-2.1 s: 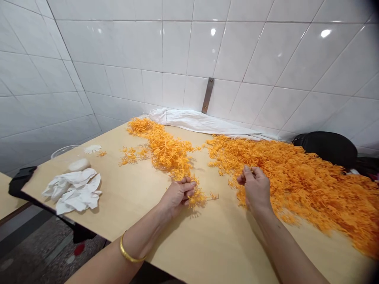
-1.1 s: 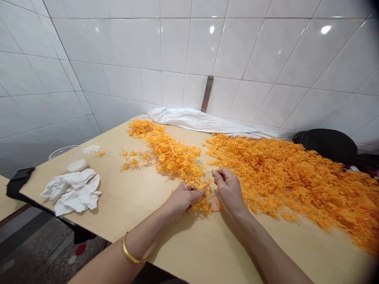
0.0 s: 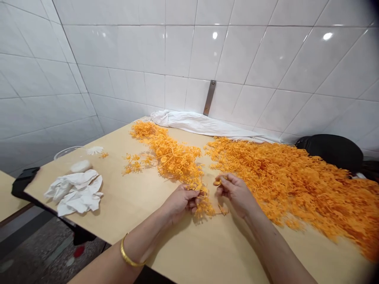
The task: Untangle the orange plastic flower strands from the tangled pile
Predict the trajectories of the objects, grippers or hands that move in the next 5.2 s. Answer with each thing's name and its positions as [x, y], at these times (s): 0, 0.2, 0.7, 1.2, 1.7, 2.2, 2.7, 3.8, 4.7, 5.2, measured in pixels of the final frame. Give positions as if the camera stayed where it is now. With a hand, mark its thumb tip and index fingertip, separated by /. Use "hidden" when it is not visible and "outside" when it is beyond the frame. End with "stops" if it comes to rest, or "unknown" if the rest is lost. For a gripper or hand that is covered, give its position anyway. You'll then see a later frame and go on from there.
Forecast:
orange plastic flower strand: [205, 205] [204, 204] [205, 206] [198, 199] [202, 200] [198, 199] [200, 201] [205, 200] [201, 193] [199, 202]
tangled bunch of orange plastic flowers: [176, 159] [176, 159] [176, 159] [176, 159] [175, 159] [176, 158] [174, 159] [174, 159] [169, 153] [168, 142]
left hand: [204, 191]/[202, 196] [204, 192]/[203, 195] [200, 188]/[202, 192] [196, 185]/[200, 186] [194, 186]/[195, 186] [195, 186]/[197, 187] [191, 186]/[190, 185] [198, 185]/[201, 186] [180, 180]/[185, 184] [163, 159]/[164, 157]
right hand: [221, 177]/[221, 181] [206, 185]/[205, 189] [234, 175]/[233, 173] [203, 192]/[202, 199] [232, 173]/[232, 175] [203, 196]/[208, 203] [217, 183]/[222, 193] [243, 181]/[251, 189] [204, 181]/[209, 187] [232, 199]/[239, 211]

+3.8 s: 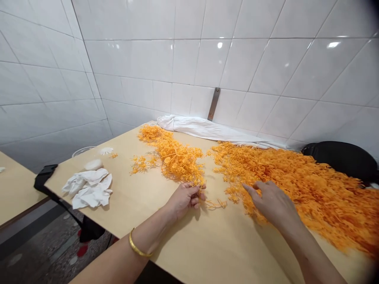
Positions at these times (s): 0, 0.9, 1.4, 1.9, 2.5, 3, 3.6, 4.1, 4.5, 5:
orange plastic flower strand: [208, 202] [205, 194] [203, 203] [206, 207] [200, 206] [201, 204] [200, 204] [197, 204] [200, 210] [202, 216]
tangled bunch of orange plastic flowers: [179, 161] [175, 154] [174, 146] [175, 147] stops
left hand: [202, 187]/[205, 188] [185, 181]/[189, 185] [169, 162]/[170, 160] unknown
right hand: [247, 185]/[255, 193] [208, 183]/[213, 189] [235, 201]/[242, 213] [241, 213]/[252, 229] [223, 207]/[227, 216] [229, 214]/[225, 205] [226, 214]/[222, 204] [224, 215]/[221, 202] [227, 213]/[225, 199] [206, 198]/[205, 203]

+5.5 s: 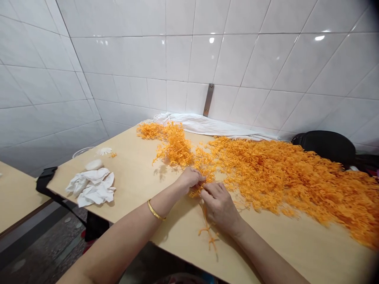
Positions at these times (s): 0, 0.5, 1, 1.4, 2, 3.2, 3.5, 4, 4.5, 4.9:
orange plastic flower strand: [202, 201] [203, 200] [203, 199] [198, 195] [197, 194] [200, 180] [204, 186] [206, 191] [205, 188] [201, 193]
tangled bunch of orange plastic flowers: [175, 146] [178, 148] [175, 147] [173, 147] [175, 147] [178, 147] [179, 147] stops
left hand: [208, 178]/[202, 180] [199, 170]/[197, 173] [205, 178]/[205, 181] [199, 170]/[199, 174] [203, 170]/[202, 175] [204, 167]/[202, 173] [200, 165]/[199, 171] [200, 174]/[199, 178] [190, 171]/[191, 173] [199, 177]/[195, 180]
right hand: [206, 198]/[201, 202] [220, 186]/[214, 182] [207, 187]/[200, 179] [201, 196]/[202, 202] [197, 180]/[200, 187] [194, 180]/[200, 190] [189, 210]/[193, 227] [234, 183]/[233, 184] [214, 190]/[211, 191] [205, 186]/[198, 175]

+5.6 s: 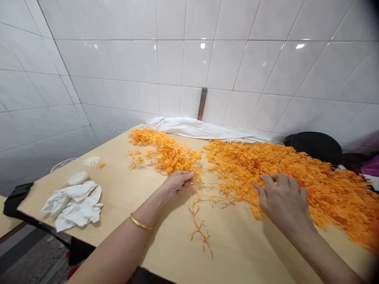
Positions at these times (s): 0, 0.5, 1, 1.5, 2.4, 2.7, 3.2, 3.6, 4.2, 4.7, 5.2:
orange plastic flower strand: [200, 199] [195, 199] [199, 196] [184, 187] [195, 203] [204, 199] [210, 198] [214, 200] [211, 207] [210, 209] [213, 203]
tangled bunch of orange plastic flowers: [174, 156] [172, 155] [171, 156] [172, 155] [179, 159] [180, 156] [189, 157] [187, 160] [185, 159] [183, 159] [182, 156]
left hand: [196, 174]/[189, 181] [192, 178]/[187, 180] [194, 173]/[192, 178] [199, 176]/[193, 180] [201, 187]/[196, 189] [204, 187]/[187, 188] [216, 169]/[213, 179] [211, 175]/[207, 177] [208, 182]/[203, 183] [206, 180]/[200, 182] [203, 174]/[199, 177]
right hand: [257, 183]/[261, 185] [204, 184]/[203, 182] [207, 177]/[208, 186] [208, 175]/[207, 168] [219, 168]/[222, 171] [215, 169]/[218, 173] [216, 168]/[218, 174] [213, 171]/[214, 179] [208, 183]/[205, 187] [209, 185]/[205, 191] [243, 167]/[241, 167]

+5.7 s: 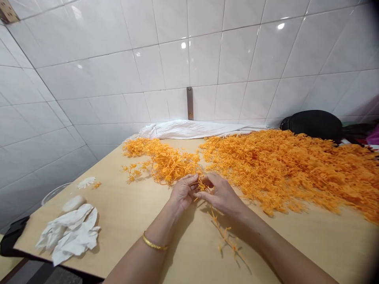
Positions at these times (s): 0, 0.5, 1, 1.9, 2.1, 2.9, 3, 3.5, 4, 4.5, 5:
orange plastic flower strand: [210, 207] [207, 209] [205, 200] [202, 188] [199, 206] [207, 201] [209, 201] [193, 198] [185, 197] [200, 199] [199, 204]
left hand: [199, 176]/[196, 177] [200, 178]/[197, 179] [196, 172]/[193, 180] [199, 178]/[194, 182] [195, 176]/[192, 180] [191, 174]/[189, 178] [191, 174]/[189, 178] [185, 172]/[187, 175] [188, 171]/[188, 176] [195, 175]/[196, 178] [198, 183]/[196, 189]
right hand: [200, 189]/[203, 187] [200, 187]/[205, 192] [192, 225]/[203, 236] [200, 188]/[200, 192] unknown

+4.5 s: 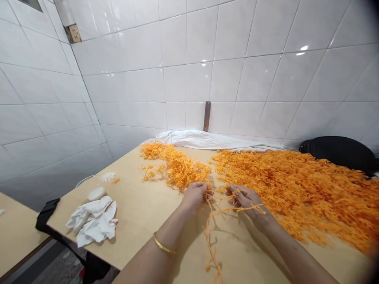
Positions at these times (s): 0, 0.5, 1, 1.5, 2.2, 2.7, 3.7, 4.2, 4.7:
orange plastic flower strand: [212, 211] [212, 215] [220, 234] [261, 279] [246, 239] [221, 226] [224, 229] [223, 228] [222, 224]
tangled bunch of orange plastic flowers: [185, 171] [186, 172] [182, 172] [179, 167] stops
left hand: [209, 185]/[210, 189] [212, 193]/[211, 199] [184, 168]/[185, 167] [184, 161]/[180, 163] [215, 207]/[210, 219] [228, 191]/[230, 189] [226, 195]/[225, 195] [219, 192]/[222, 192] [211, 186]/[213, 188]
right hand: [231, 189]/[226, 194] [213, 199]/[211, 200] [222, 212]/[225, 223] [262, 255]/[266, 275] [245, 216]/[250, 231] [244, 206]/[239, 212] [228, 198]/[233, 210] [224, 199]/[225, 210] [231, 194]/[231, 206]

